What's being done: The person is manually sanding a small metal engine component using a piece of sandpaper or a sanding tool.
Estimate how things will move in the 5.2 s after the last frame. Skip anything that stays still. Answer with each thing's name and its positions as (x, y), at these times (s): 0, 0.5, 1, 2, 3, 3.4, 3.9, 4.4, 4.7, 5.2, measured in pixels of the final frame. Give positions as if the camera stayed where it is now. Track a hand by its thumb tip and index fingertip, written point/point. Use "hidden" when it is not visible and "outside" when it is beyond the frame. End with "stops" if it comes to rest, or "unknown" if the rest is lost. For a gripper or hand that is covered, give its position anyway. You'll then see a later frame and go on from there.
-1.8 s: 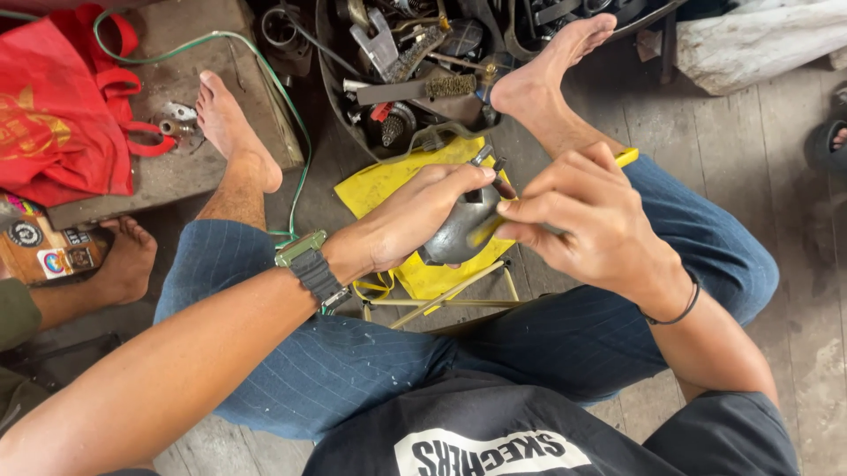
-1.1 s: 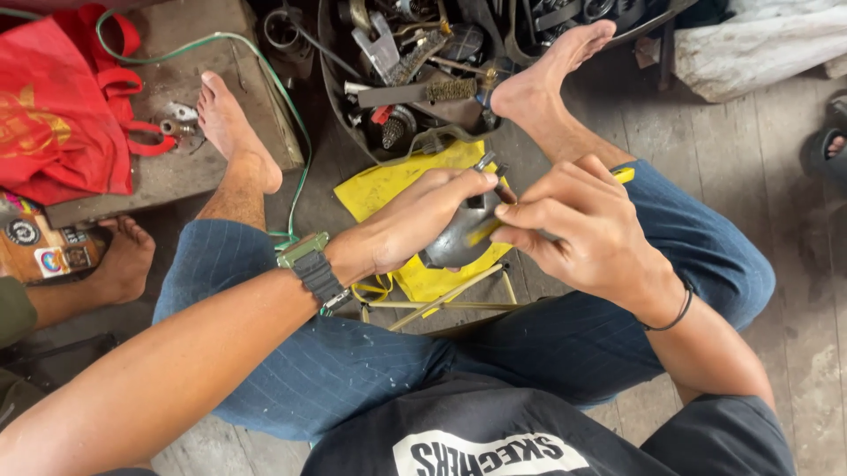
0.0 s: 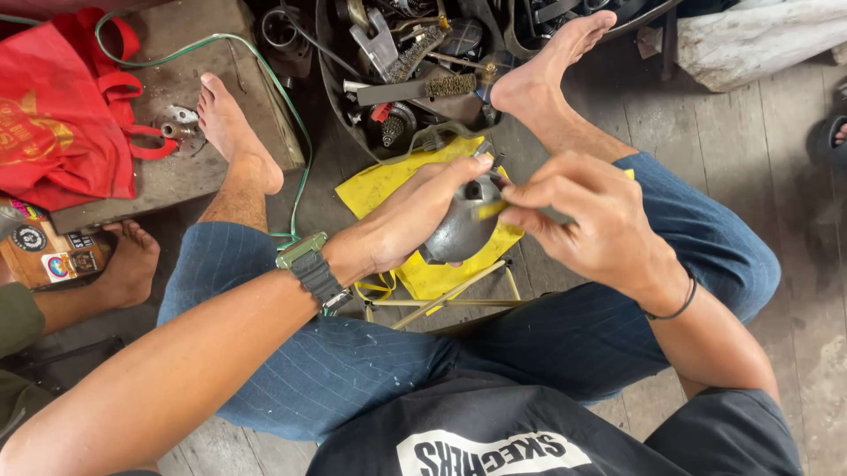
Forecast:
rounded gray metal engine component: (462, 222) (461, 224) (461, 214) (457, 209) (455, 208) (457, 210) (461, 215) (458, 205) (459, 208) (448, 209)
thin yellow sanding tool: (555, 193) (563, 187) (542, 207) (541, 208) (546, 203) (548, 210) (572, 198) (558, 208) (556, 215) (548, 216)
left hand: (486, 153)/(506, 198) (485, 154)/(493, 206) (480, 148)/(507, 189) (477, 141)/(502, 187) (470, 142)/(499, 180) (471, 144)/(502, 182) (479, 145)/(511, 184) (480, 143)/(499, 174) (485, 146)/(506, 175) (474, 144)/(481, 167)
right hand: (503, 213)/(512, 198) (510, 208)/(520, 193) (488, 232)/(501, 215) (480, 235)/(496, 218) (480, 229)/(501, 215) (483, 237)/(502, 219) (500, 221)/(523, 210) (498, 224)/(502, 216) (493, 232)/(497, 222) (486, 231)/(495, 227)

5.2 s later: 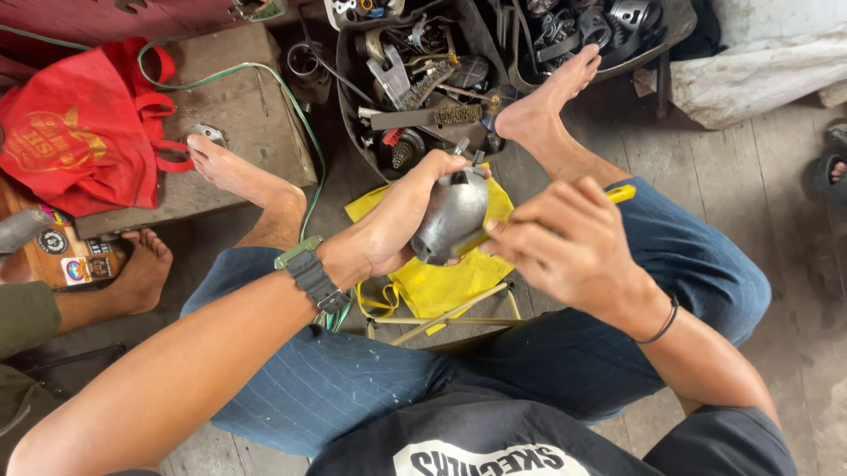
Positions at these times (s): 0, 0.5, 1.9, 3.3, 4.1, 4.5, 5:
rounded gray metal engine component: (451, 214) (454, 208) (452, 233) (473, 210) (492, 194) (485, 212) (478, 224)
thin yellow sanding tool: (543, 221) (558, 206) (562, 177) (578, 193) (589, 163) (581, 144) (551, 193)
left hand: (476, 154)/(483, 178) (457, 158)/(483, 160) (444, 177)/(490, 176) (466, 155)/(477, 176) (495, 140)/(503, 165) (483, 169)/(489, 185) (480, 184)/(480, 207)
right hand: (486, 234)/(494, 230) (501, 220)/(507, 209) (493, 210)/(512, 189) (494, 214)/(529, 211) (501, 230)/(529, 193) (509, 201)/(561, 161) (477, 255)/(527, 212)

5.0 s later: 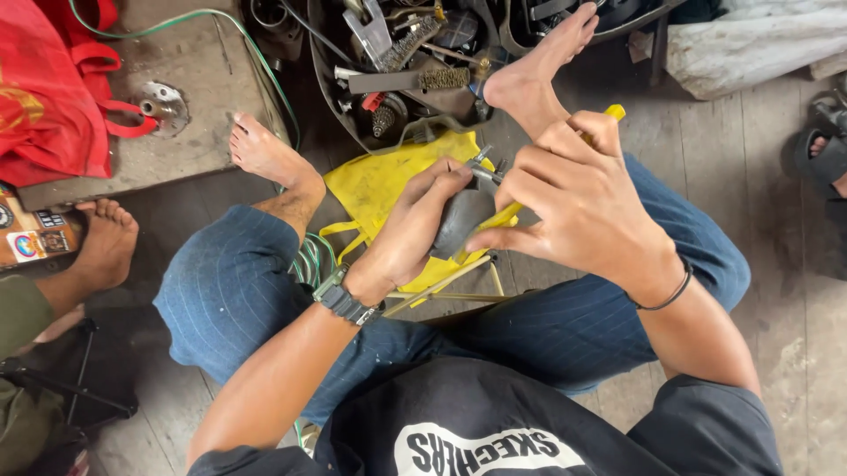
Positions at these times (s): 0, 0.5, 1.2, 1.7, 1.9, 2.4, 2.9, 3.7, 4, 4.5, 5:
thin yellow sanding tool: (543, 185) (565, 161) (564, 170) (548, 178) (544, 178) (554, 171) (539, 191) (558, 166) (540, 185) (553, 173) (545, 183)
left hand: (466, 171)/(466, 196) (463, 170)/(467, 193) (456, 164)/(467, 185) (448, 159)/(468, 178) (448, 160)/(463, 179) (446, 160)/(462, 182) (459, 172)/(467, 188) (447, 160)/(472, 183) (444, 165)/(462, 178) (448, 172)/(454, 200) (458, 184)/(458, 199)
right hand: (462, 251)/(516, 204) (490, 228)/(543, 177) (475, 232)/(542, 193) (465, 237)/(523, 198) (462, 241)/(514, 199) (464, 229)/(525, 193) (466, 255)/(513, 211) (479, 222)/(531, 186) (465, 248)/(510, 207) (474, 227)/(525, 192) (460, 235)/(506, 204)

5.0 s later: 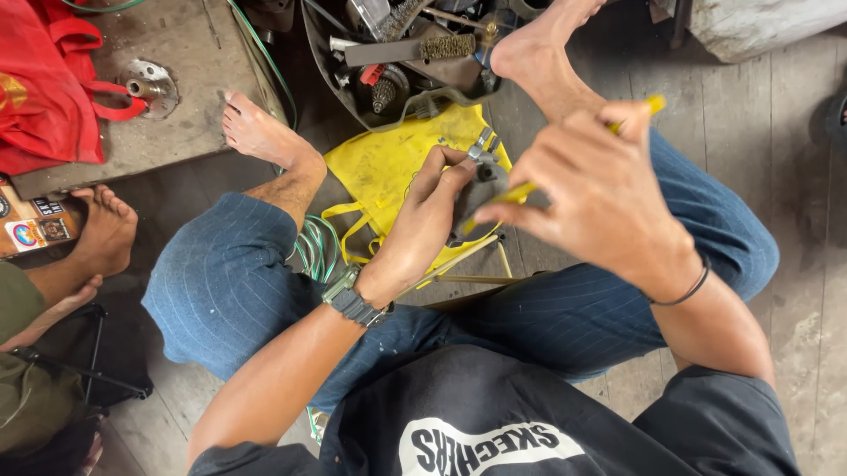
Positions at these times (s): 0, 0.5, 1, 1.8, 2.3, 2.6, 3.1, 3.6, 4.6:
rounded gray metal engine component: (476, 193) (470, 185) (463, 184) (457, 182) (458, 189) stops
thin yellow sanding tool: (562, 165) (568, 159) (570, 147) (553, 160) (555, 158) (534, 177) (565, 144) (533, 177) (549, 158)
left hand: (465, 166)/(466, 183) (453, 157)/(454, 171) (455, 153)/(443, 147) (451, 153)/(435, 146) (458, 154)/(440, 150) (459, 162)/(444, 151) (457, 161)/(451, 158) (459, 159)/(461, 162) (457, 162)/(455, 164)
right hand: (469, 225)/(518, 188) (473, 214)/(526, 177) (477, 196)/(532, 163) (461, 215)/(515, 179) (467, 211)/(514, 177) (454, 231)/(500, 198) (477, 188)/(533, 162) (447, 226)/(503, 194) (460, 212)/(505, 178)

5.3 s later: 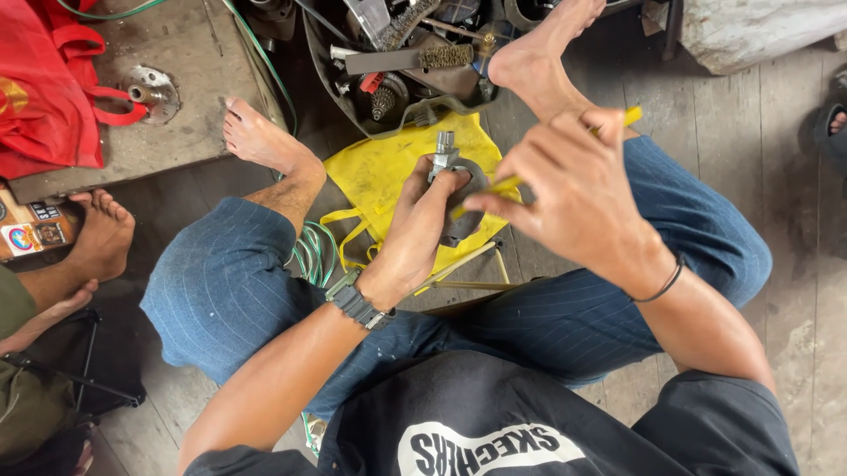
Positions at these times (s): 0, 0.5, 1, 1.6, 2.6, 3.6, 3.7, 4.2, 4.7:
thin yellow sanding tool: (545, 164) (561, 152) (541, 169) (553, 160) (548, 167) (550, 164) (534, 177) (556, 154) (537, 172)
right hand: (461, 214)/(506, 180) (471, 191)/(525, 170) (456, 212)/(505, 186) (463, 202)/(518, 176) (462, 216)/(506, 185) (460, 210)/(512, 182) (452, 214)/(500, 194) (470, 192)/(521, 170) (456, 213)/(502, 190)

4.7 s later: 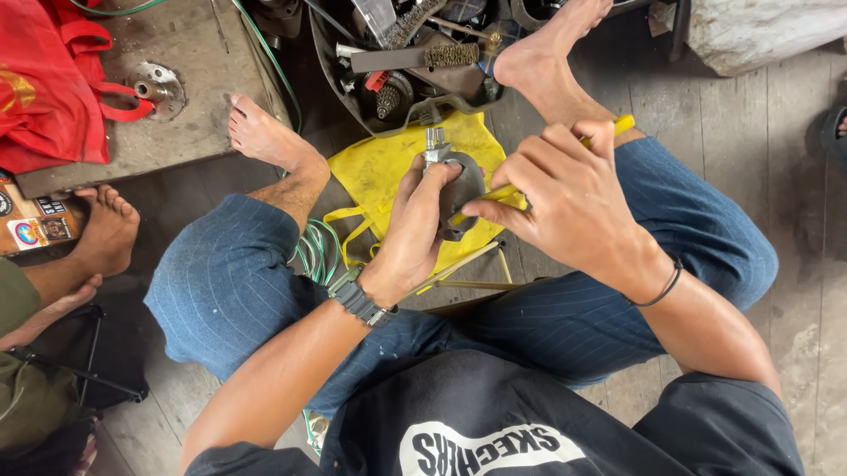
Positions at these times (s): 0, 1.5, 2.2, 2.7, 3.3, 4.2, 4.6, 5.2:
thin yellow sanding tool: (541, 172) (563, 153) (558, 159) (544, 170) (544, 170) (557, 158) (542, 172) (555, 160)
right hand: (460, 212)/(506, 190) (474, 189)/(526, 169) (468, 202)/(521, 177) (462, 216)/(507, 186) (459, 209)/(508, 187) (468, 197)/(522, 174) (459, 213)/(507, 188) (470, 205)/(519, 179)

